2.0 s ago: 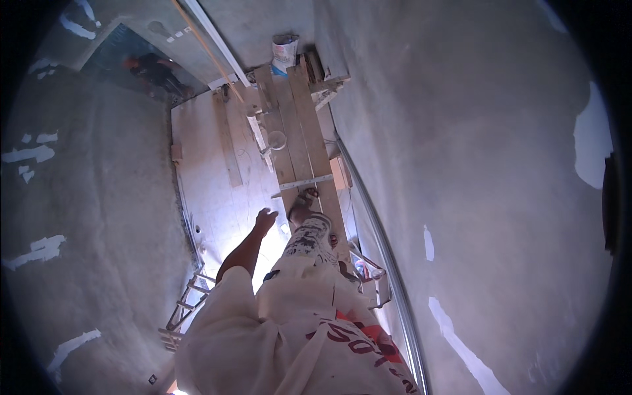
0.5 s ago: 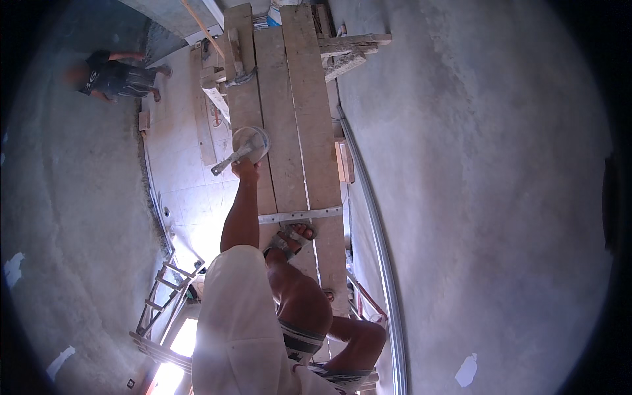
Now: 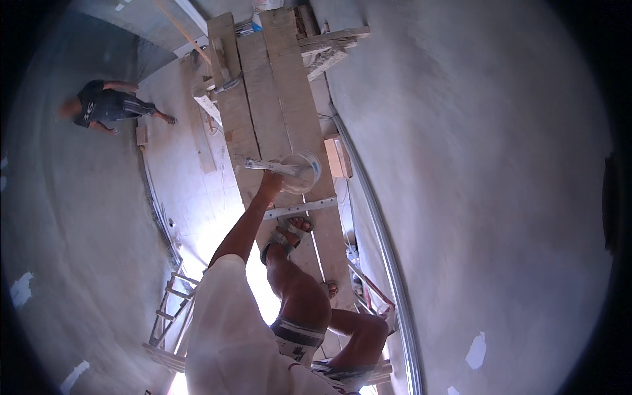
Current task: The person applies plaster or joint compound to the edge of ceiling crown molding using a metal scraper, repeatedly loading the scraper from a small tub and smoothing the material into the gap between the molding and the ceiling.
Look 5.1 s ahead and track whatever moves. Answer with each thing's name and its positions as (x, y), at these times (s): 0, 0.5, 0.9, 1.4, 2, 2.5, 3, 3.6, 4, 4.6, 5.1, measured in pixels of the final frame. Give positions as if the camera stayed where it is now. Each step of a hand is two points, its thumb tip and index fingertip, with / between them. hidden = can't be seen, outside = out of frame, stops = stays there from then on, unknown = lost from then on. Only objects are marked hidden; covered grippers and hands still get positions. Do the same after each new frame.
small round tub of plaster: (299, 173) (438, 327) outside outside hidden hidden hidden hidden hidden hidden hidden
metal putty scraper: (274, 166) (432, 297) hidden hidden hidden hidden hidden hidden hidden hidden hidden
left hand: (282, 177)/(279, 162) (406, 307)/(409, 272) outside/(522, 388) unknown

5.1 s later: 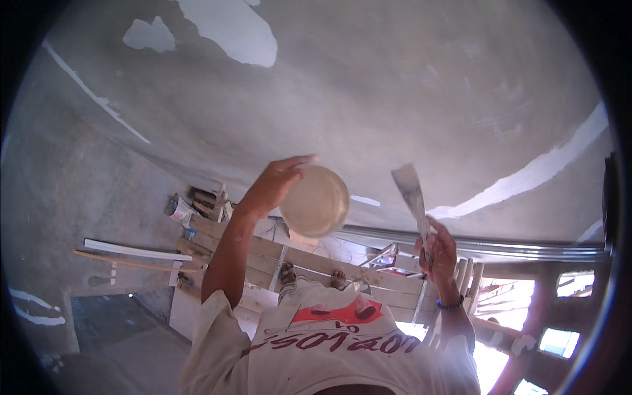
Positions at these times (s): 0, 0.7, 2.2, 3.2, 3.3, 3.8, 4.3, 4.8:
small round tub of plaster: (315, 200) (367, 248) (348, 202) (335, 198) (333, 198) (322, 205) (303, 216) (320, 223)
metal putty scraper: (418, 210) (361, 183) (329, 144) (299, 156) (299, 156) (290, 163) (268, 179) (289, 192)
left hand: (305, 175)/(317, 161) (373, 217)/(381, 198) (343, 172)/(341, 152) (321, 179)/(318, 164) (318, 181)/(315, 166) (308, 186)/(307, 170) (287, 199)/(287, 185) (305, 207)/(304, 195)
right hand: (429, 235)/(423, 220) (389, 210)/(391, 201) (471, 217)/(468, 180) unknown

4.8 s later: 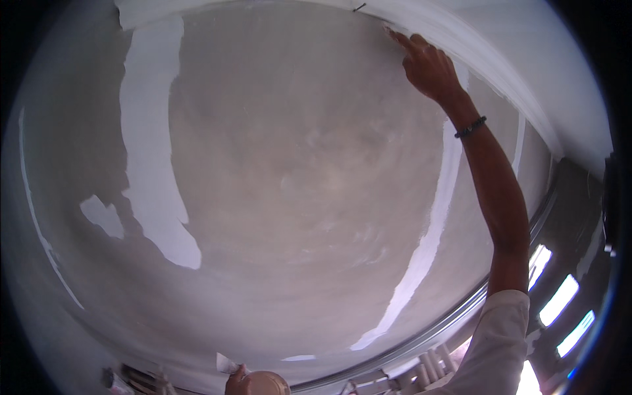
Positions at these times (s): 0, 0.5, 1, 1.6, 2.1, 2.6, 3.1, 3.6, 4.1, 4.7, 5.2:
small round tub of plaster: (267, 385) (319, 380) (328, 375) (339, 373) (346, 373) (339, 373) (321, 378) (298, 386) (295, 388) (307, 383) (327, 372)
metal putty scraper: (230, 366) (288, 365) (299, 362) (309, 363) (313, 365) (304, 365) (288, 368) (263, 376) (259, 379) (272, 373) (290, 366)
left hand: (249, 376)/(244, 367) (303, 373)/(299, 366) (311, 373)/(310, 365) (324, 375)/(323, 368) (332, 374)/(326, 367) (324, 375)/(318, 368) (305, 378)/(299, 370) (282, 384)/(277, 376) (278, 388)/(272, 380) (293, 382)/(287, 374) (311, 375)/(306, 368)
right hand: (413, 52)/(394, 25) (443, 42)/(414, 26) (407, 30)/(377, 10) (489, 77)/(474, 57) (521, 117)/(511, 97) (518, 112)/(515, 111) (478, 81)/(477, 89) (353, 34)/(360, 46) (372, 47)/(378, 18) (419, 70)/(410, 33) (479, 102)/(473, 71)

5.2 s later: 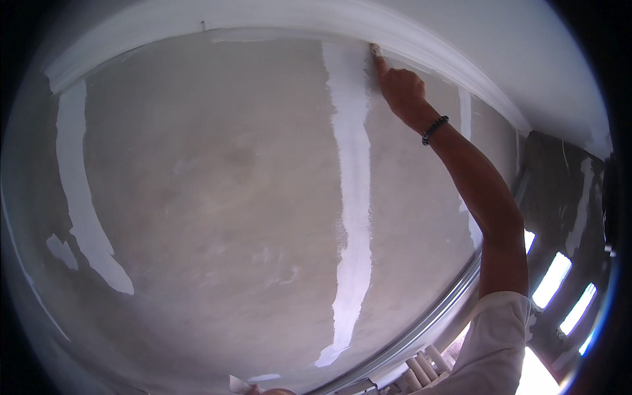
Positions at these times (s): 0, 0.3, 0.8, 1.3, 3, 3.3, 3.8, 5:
small round tub of plaster: (278, 392) hidden hidden hidden outside outside outside (186, 384)
metal putty scraper: (240, 386) (244, 382) (232, 380) (228, 382) (239, 392) outside (176, 390) (149, 349)
left hand: outside/(258, 388) (268, 393)/(262, 386) outside/(256, 386) (264, 383)/(257, 375) outside/(255, 392) outside outside/(193, 387) (167, 366)/(157, 353)
right hand: (394, 83)/(380, 49) (429, 96)/(420, 66) (459, 91)/(450, 92) (427, 60)/(425, 59) (439, 66)/(436, 65) (402, 49)/(401, 49) (258, 118)/(247, 113) (196, 381)/(185, 373)

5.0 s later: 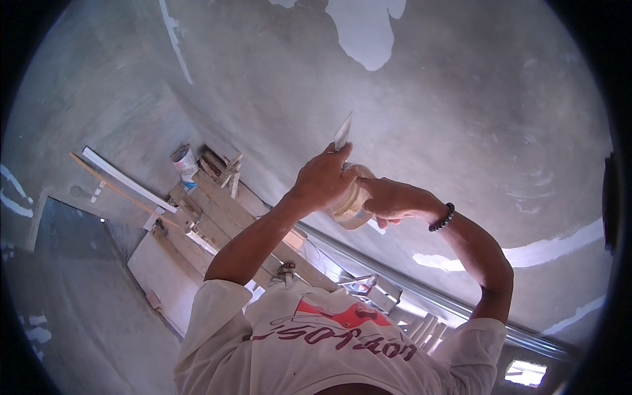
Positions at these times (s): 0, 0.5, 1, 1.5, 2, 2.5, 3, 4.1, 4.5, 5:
small round tub of plaster: (352, 198) (348, 190) (363, 173) (326, 160) (305, 152) (266, 150) (267, 159) (304, 188) (310, 191) (321, 201)
metal putty scraper: (342, 136) (346, 130) (332, 112) (298, 106) (280, 102) (236, 110) (239, 121) (285, 152) (295, 155) (308, 161)
left hand: (353, 168)/(345, 145) (350, 161)/(345, 138) (352, 139)/(351, 124) (316, 128)/(319, 116) (294, 122)/(299, 113) (252, 127)/(256, 117) (253, 136)/(257, 129) (296, 164)/(300, 158) (303, 169)/(309, 161) (313, 177)/(319, 168)
right hand: (372, 206)/(358, 185) (362, 191)/(347, 184) (486, 161)/(469, 109) unknown

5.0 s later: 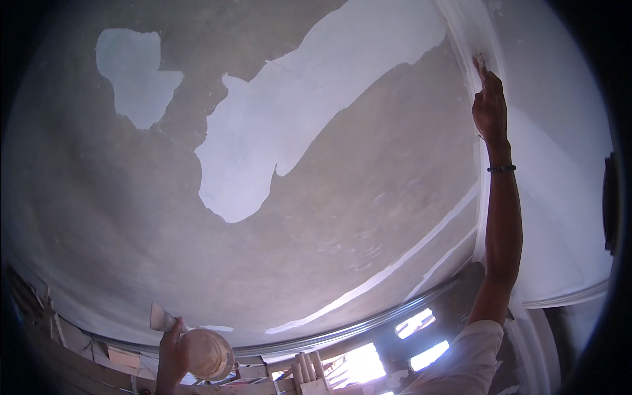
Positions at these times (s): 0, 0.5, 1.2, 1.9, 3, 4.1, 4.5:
small round tub of plaster: (208, 355) (208, 353) (221, 328) (224, 321) (232, 330) (237, 338) (242, 341)
metal putty scraper: (166, 321) (161, 315) (174, 277) (191, 270) (183, 285) (193, 297) (202, 301)
left hand: (186, 337)/(179, 322) (186, 333)/(177, 316) (202, 304)/(183, 280) (212, 301)/(192, 275) (210, 308)/(198, 286) (217, 319)/(207, 297) (224, 322)/(214, 302)
right hand: (485, 90)/(479, 59) (475, 90)/(476, 62) (240, 334)/(213, 313) (234, 335)/(214, 332) (481, 93)/(476, 73) (486, 127)/(479, 101) (468, 52)/(453, 22)

